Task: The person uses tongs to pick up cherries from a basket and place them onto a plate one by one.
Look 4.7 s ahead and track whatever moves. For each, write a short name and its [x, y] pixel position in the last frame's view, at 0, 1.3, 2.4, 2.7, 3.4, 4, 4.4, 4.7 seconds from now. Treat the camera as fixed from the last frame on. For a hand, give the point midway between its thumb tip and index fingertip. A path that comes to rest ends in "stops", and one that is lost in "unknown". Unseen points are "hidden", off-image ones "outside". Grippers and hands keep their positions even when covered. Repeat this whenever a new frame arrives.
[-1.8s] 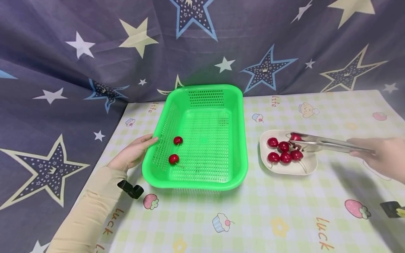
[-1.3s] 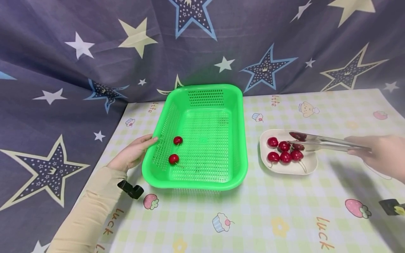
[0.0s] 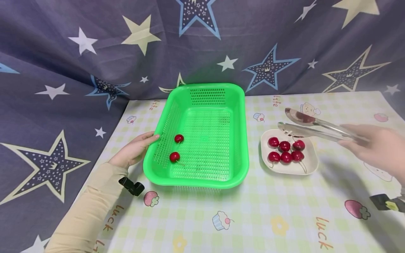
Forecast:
metal tongs: [323, 129] [246, 105] [202, 124] [200, 124] [197, 126] [199, 123] [203, 119] [207, 115]
red cherry: [179, 138] [179, 138] [179, 138] [179, 138] [179, 137] [180, 136] [182, 131] [184, 127]
right hand: [333, 132] [246, 107] [205, 123] [201, 124] [199, 126] [200, 124] [204, 121] [209, 118]

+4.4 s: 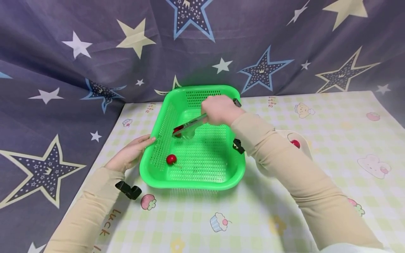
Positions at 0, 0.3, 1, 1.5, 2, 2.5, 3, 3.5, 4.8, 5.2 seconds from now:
metal tongs: [199, 121] [203, 117] [219, 114] [237, 114] [249, 116] [270, 119] [284, 128] [298, 137] [298, 138] [297, 129]
red cherry: [178, 133] [180, 129] [191, 121] [205, 120] [216, 122] [237, 119] [251, 128] [266, 136] [269, 150] [269, 150]
right hand: [199, 122] [205, 120] [221, 113] [243, 115] [253, 118] [278, 120] [293, 129] [308, 139] [309, 140] [307, 132]

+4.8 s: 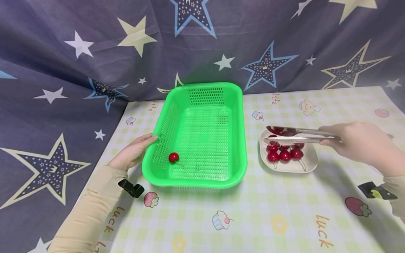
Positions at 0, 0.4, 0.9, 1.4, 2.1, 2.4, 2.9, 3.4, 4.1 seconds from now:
metal tongs: [303, 136] [301, 126] [294, 123] [269, 120] [216, 126] [207, 129] [194, 136] [188, 140] [189, 140]
right hand: [314, 138] [312, 129] [301, 126] [276, 122] [226, 124] [214, 129] [201, 135] [194, 139] [192, 142]

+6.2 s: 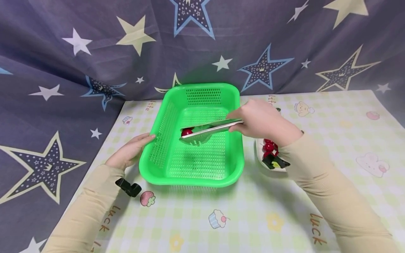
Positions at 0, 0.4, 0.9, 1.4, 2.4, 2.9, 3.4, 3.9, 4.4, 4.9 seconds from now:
metal tongs: [216, 128] [232, 128] [280, 126] [302, 134] [321, 152] [322, 149] [323, 140] [326, 119] [323, 124] [322, 128]
red cherry: [187, 133] [201, 128] [246, 123] [270, 130] [286, 153] [286, 162] stops
right hand: [223, 128] [241, 128] [288, 128] [312, 137] [331, 155] [332, 153] [334, 143] [334, 126] [330, 130] [331, 134]

